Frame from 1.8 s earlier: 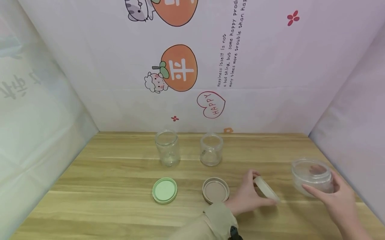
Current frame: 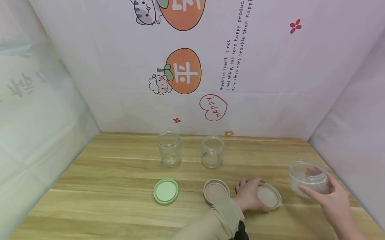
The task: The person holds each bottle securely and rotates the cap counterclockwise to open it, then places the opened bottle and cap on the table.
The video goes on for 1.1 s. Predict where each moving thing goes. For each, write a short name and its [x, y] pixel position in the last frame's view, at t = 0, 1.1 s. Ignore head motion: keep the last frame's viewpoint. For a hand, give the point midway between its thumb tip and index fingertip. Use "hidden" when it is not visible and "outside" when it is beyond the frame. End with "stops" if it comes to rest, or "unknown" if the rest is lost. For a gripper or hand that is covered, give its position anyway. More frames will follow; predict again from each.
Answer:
wide clear plastic jar: [308, 179] [267, 157]
left hand: [273, 196] [219, 168]
right hand: [309, 177] [269, 152]

